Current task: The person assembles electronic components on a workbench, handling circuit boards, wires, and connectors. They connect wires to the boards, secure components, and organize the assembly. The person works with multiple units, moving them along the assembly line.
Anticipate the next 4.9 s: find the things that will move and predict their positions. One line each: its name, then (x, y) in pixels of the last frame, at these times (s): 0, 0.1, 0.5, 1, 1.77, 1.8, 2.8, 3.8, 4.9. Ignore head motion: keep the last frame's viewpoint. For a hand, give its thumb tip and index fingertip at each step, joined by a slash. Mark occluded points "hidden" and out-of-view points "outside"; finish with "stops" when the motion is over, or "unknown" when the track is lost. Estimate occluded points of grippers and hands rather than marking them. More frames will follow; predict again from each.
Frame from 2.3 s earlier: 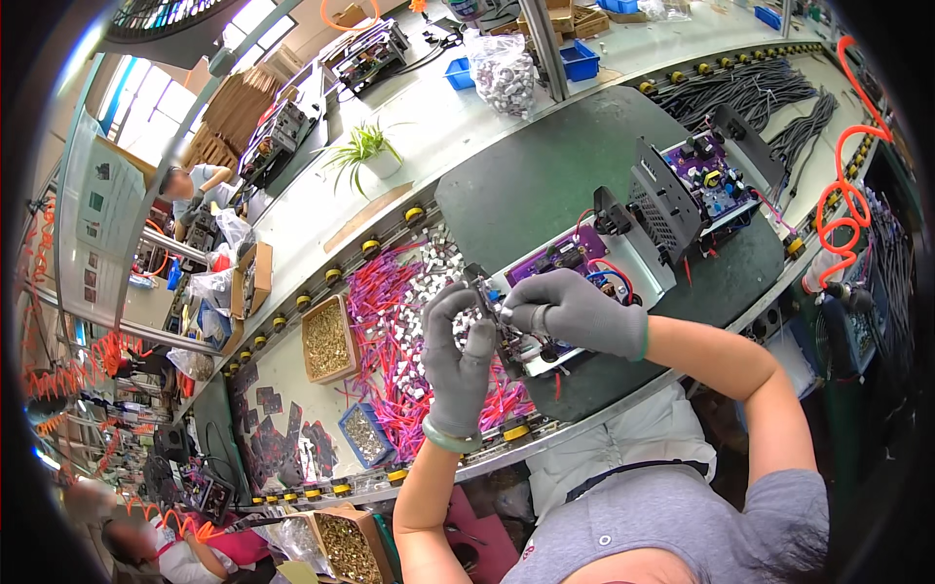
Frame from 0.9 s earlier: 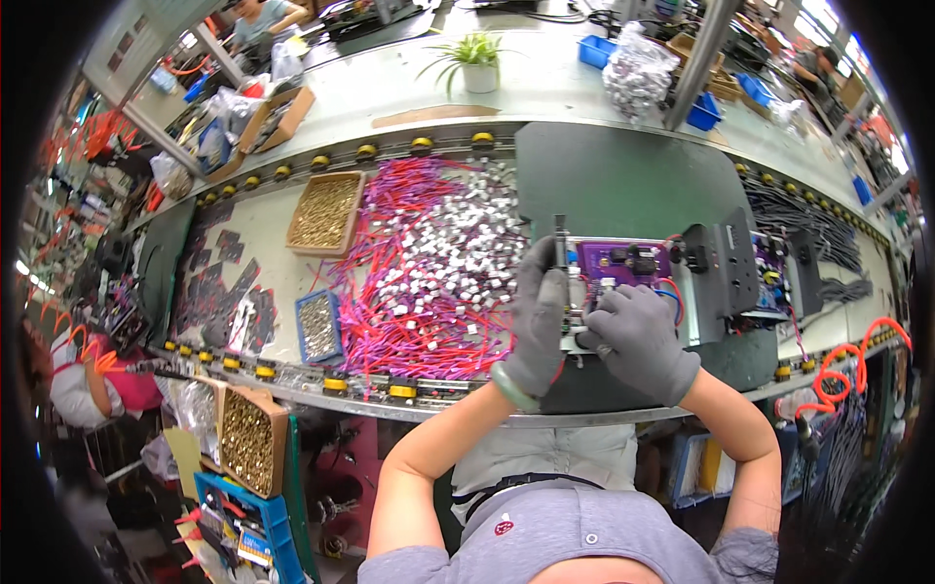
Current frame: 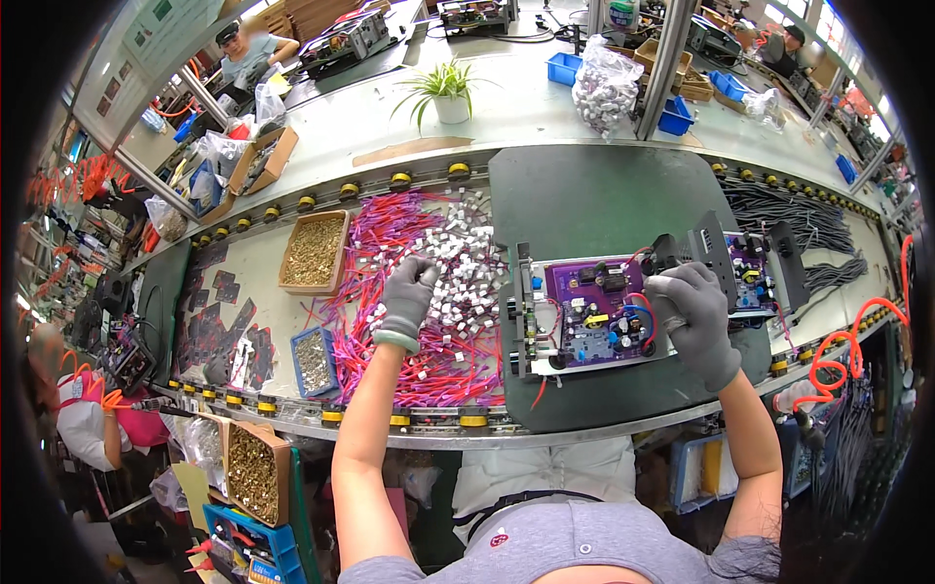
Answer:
open chassis with purple circuit board: (596, 308) (596, 310) (596, 311) (602, 331) (602, 331) (602, 331) (587, 319) (568, 324) (580, 333)
red and purple wire with white connector: hidden hidden (428, 286) (579, 240) (583, 231) (585, 237) (567, 259) hidden hidden
left hand: (434, 268)/(432, 268) (426, 263)/(426, 264) (428, 282)/(431, 270) (550, 276)/(570, 258) (596, 281)/(592, 276) (592, 288)/(590, 280) (557, 304)/(539, 275) (519, 261)/(507, 232) (515, 294)/(521, 277)
right hand: (656, 298)/(654, 285) (656, 297)/(653, 285) (655, 299)/(653, 285) (587, 274)/(586, 234) (594, 301)/(599, 294) (595, 306)/(602, 298) (631, 283)/(633, 271) (552, 278)/(554, 272) (560, 292)/(557, 275)

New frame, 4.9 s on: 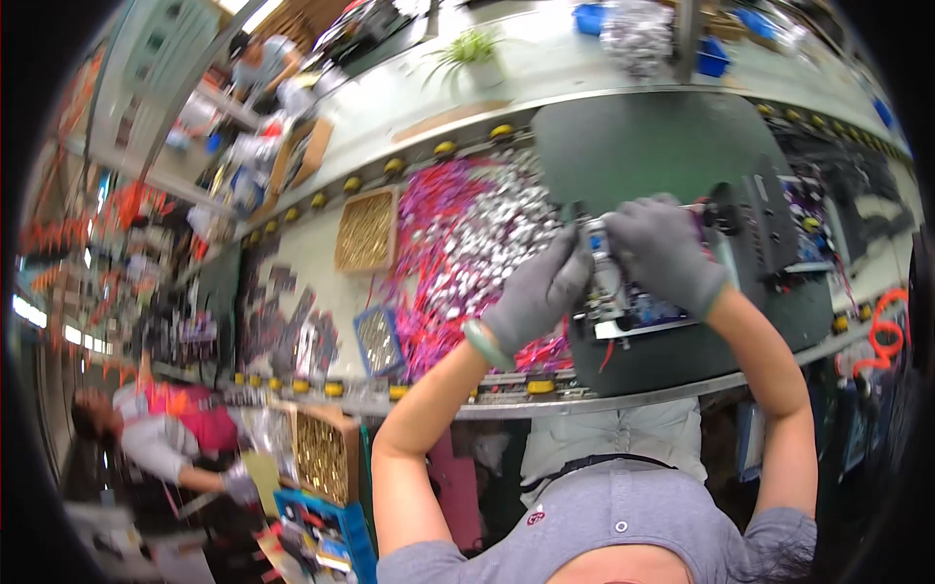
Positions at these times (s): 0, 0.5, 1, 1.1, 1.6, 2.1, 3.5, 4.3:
open chassis with purple circuit board: (643, 292) (664, 266) (663, 268) (663, 266) (662, 268) (660, 277) stops
left hand: (574, 255)/(578, 237) (438, 280)/(436, 276) (435, 329)/(429, 312) (430, 323)/(428, 312) (404, 283)/(405, 283) (479, 254)/(489, 248) (413, 371)/(412, 373) (657, 262)/(664, 255)
right hand: (620, 250)/(615, 232) (738, 239)/(729, 222) (739, 240)/(730, 223) (739, 241)/(731, 224) (733, 246)/(726, 226) (703, 243)/(702, 201) (696, 255)/(701, 248) (694, 267)/(693, 257)

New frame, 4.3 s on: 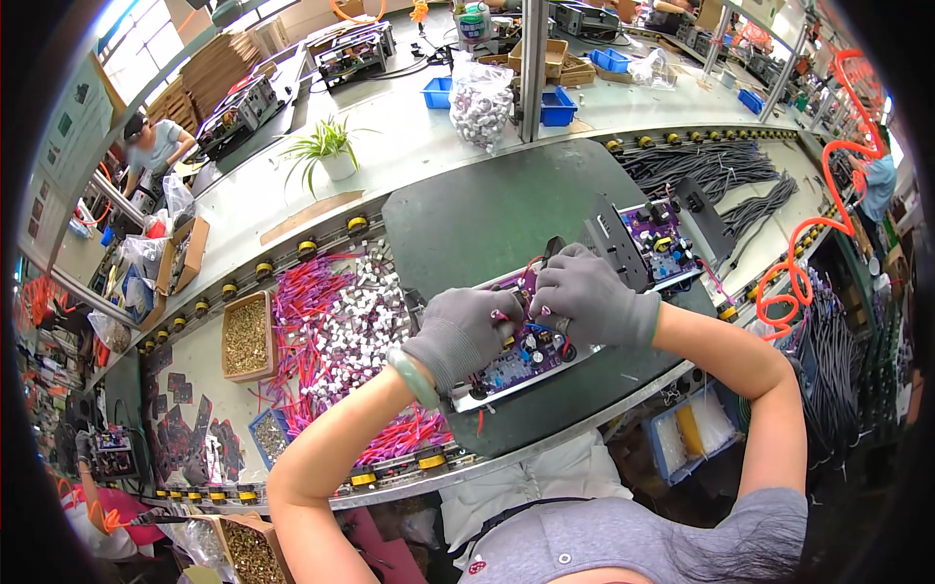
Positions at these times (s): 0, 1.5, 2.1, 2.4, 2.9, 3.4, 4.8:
left hand: (507, 326)/(513, 317) (519, 319)/(502, 314) (509, 326)/(500, 321) (513, 320)/(502, 314) (572, 291)/(562, 286) (541, 290)/(530, 287) (540, 288)/(524, 274)
right hand: (546, 320)/(542, 312) (534, 309)/(542, 300) (536, 314)/(543, 303) (539, 309)/(547, 300) (584, 285)/(586, 272) (563, 271)/(557, 247) (571, 282)/(565, 249)

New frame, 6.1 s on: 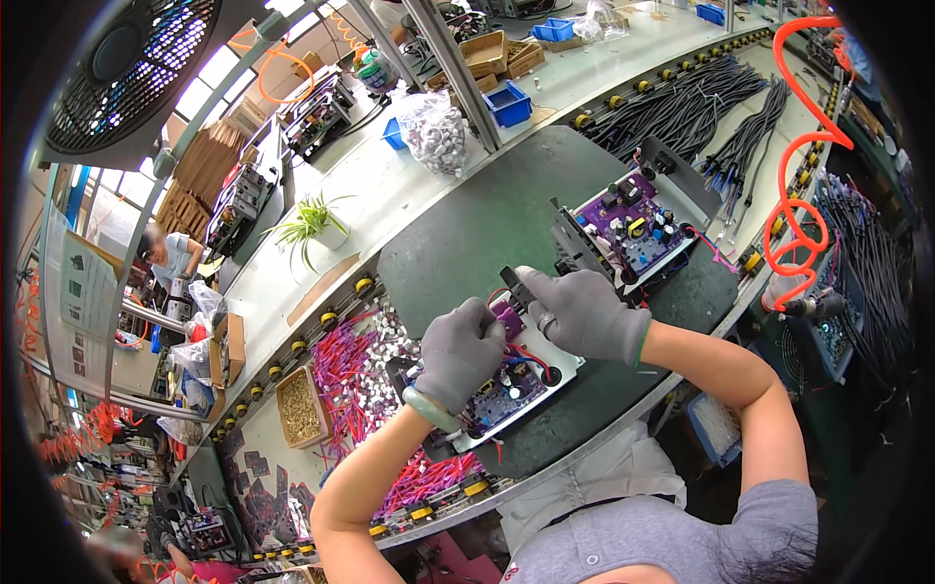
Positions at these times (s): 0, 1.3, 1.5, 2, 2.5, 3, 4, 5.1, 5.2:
open chassis with purple circuit board: (501, 374) (484, 373) (364, 450) stops
open chassis with purple circuit board: (633, 225) (633, 225) (633, 225) (584, 273) (499, 334) stops
dark green work pallet: (541, 285) (541, 285) (541, 285) (522, 318) (465, 336) (466, 351) stops
left hand: (495, 325)/(488, 321) (509, 308)/(497, 303) (590, 263)/(569, 236) (562, 338)/(557, 287) (440, 354)/(414, 325) (448, 352)/(425, 328) stops
right hand: (540, 309)/(527, 270) (528, 310)/(517, 277) (614, 204)/(617, 170) (621, 242)/(650, 221) (538, 223)/(535, 230) (496, 252)/(488, 246) (543, 252)/(539, 246) (529, 265)/(527, 258) (527, 265)/(525, 259)

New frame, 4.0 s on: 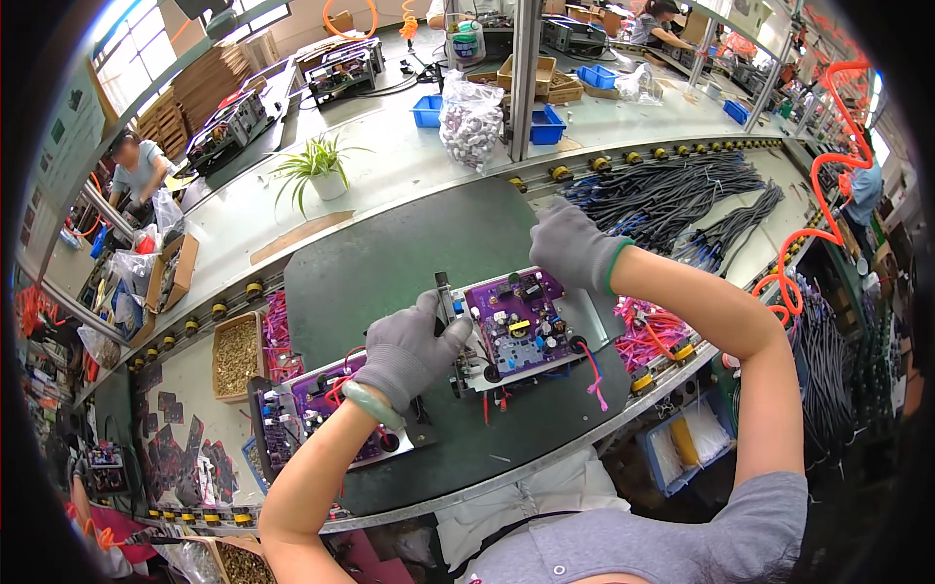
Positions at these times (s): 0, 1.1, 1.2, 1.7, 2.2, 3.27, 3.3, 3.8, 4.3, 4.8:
left hand: (462, 324)/(432, 304) (459, 326)/(431, 305) (458, 326)/(431, 304) (450, 324)/(427, 302) (519, 321)/(510, 279) (571, 378)/(553, 356) (570, 384)/(552, 360) (586, 397)/(587, 374) (538, 389)/(528, 389) (544, 337)/(569, 365)
right hand: (561, 261)/(558, 255) (549, 268)/(546, 262) (547, 268)/(544, 262) (556, 287)/(544, 282) (572, 340)/(574, 331) (568, 314)/(571, 313) (565, 313)/(568, 312) (564, 318)/(566, 318) (572, 347)/(549, 339) (563, 349)/(571, 340)

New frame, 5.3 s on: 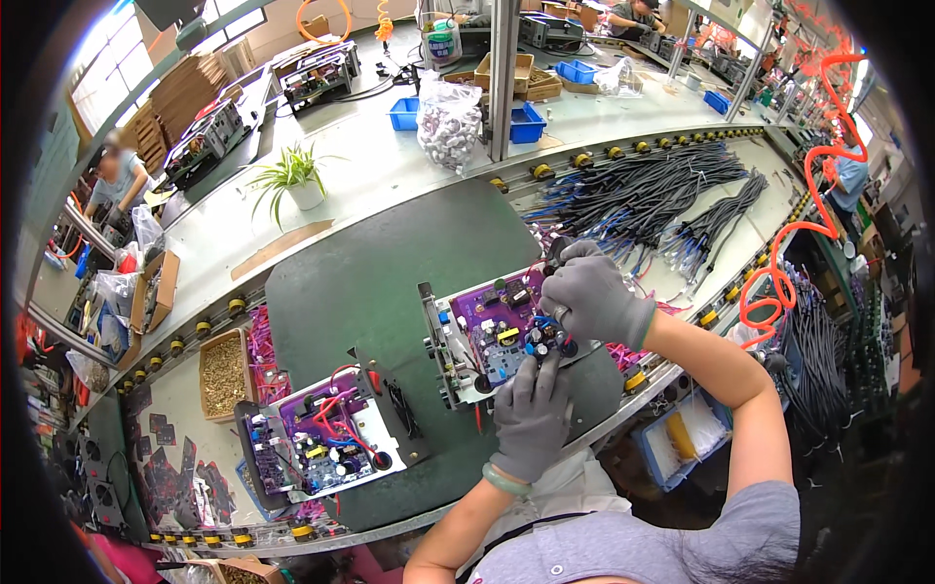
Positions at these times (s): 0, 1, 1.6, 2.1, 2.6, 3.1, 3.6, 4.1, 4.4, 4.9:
left hand: (565, 401)/(561, 374) (485, 395)/(473, 377) (461, 368)/(460, 327) (461, 379)/(457, 355) (486, 413)/(479, 405) (500, 409)/(488, 397) (492, 408)/(488, 394) (466, 340)/(471, 315) (491, 354)/(485, 350) (490, 338)/(490, 331)
right hand: (547, 304)/(558, 306) (461, 326)/(455, 306) (479, 332)/(474, 325) (478, 321)/(469, 303) (457, 339)/(453, 315) (458, 328)/(456, 309) (468, 359)/(468, 349) (495, 331)/(490, 311) (504, 336)/(495, 314) (477, 395)/(482, 376)

